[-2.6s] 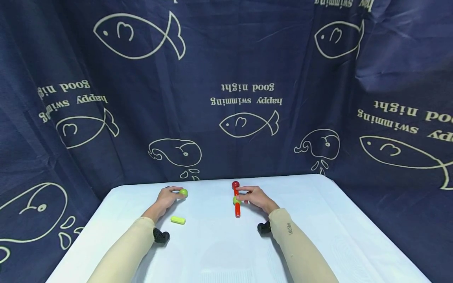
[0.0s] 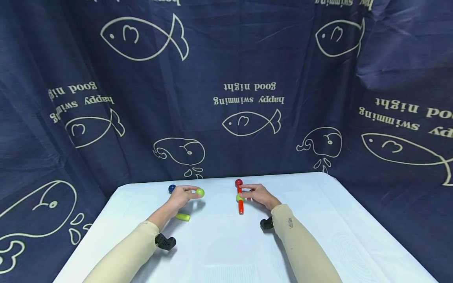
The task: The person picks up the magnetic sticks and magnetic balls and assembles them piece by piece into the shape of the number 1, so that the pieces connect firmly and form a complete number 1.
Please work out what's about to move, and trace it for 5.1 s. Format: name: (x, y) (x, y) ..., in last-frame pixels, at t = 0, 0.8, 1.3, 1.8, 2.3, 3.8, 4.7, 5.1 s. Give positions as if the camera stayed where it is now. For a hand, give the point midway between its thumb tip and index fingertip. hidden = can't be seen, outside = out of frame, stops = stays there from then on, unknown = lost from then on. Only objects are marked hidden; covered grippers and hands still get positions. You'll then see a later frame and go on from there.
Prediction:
green magnetic ball: (200, 193) (211, 202) (217, 205) (223, 209) (230, 213) (239, 216) stops
left hand: (201, 193) (212, 203) (218, 207) (224, 210) (232, 215) (241, 219) stops

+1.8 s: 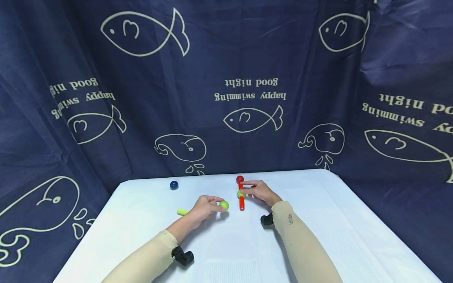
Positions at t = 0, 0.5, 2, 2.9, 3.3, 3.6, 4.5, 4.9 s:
green magnetic ball: (224, 205) (231, 210) (240, 213) stops
left hand: (225, 207) (233, 211) (242, 216) stops

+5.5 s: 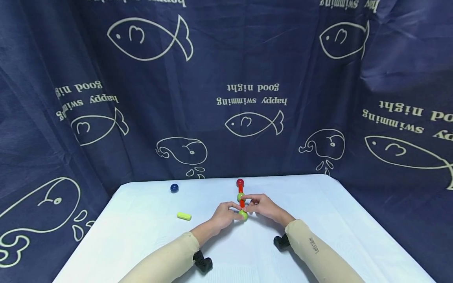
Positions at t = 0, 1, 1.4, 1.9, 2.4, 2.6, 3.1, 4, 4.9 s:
left hand: (244, 216) (242, 214) (234, 213) (227, 214) (220, 217) (216, 219) (204, 217) (185, 212) (182, 215)

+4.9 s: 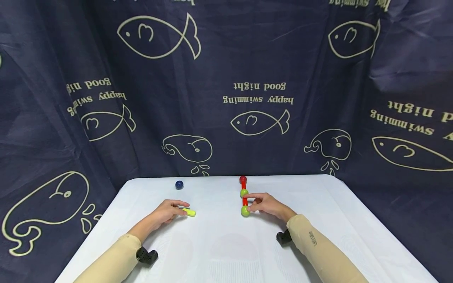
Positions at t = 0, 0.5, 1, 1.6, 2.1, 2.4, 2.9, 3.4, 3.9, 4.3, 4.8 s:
yellow-green magnetic stick: (189, 212) (190, 213) (190, 213) (191, 214) (191, 213) (193, 212) (203, 212) (210, 211) (218, 213) (225, 215) (230, 215)
left hand: (187, 211) (188, 214) (188, 216) (188, 216) (188, 216) (191, 215) (200, 215) (208, 215) (215, 217) (222, 219) (228, 219)

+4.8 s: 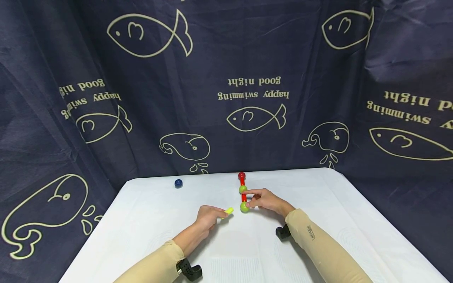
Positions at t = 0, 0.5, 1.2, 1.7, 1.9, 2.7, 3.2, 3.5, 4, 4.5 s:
yellow-green magnetic stick: (228, 212) (235, 212) (240, 213) (242, 216) stops
left hand: (227, 216) (235, 217) (240, 219) (242, 220) (241, 219) (244, 220) (246, 221) (245, 221) (244, 220) (240, 216)

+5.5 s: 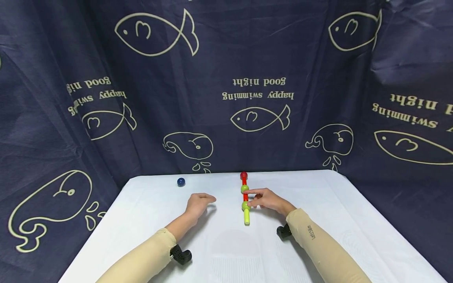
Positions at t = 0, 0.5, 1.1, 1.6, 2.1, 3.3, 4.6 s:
left hand: (215, 201) (201, 189) (189, 181) (182, 176) (179, 177) (181, 181) (182, 183)

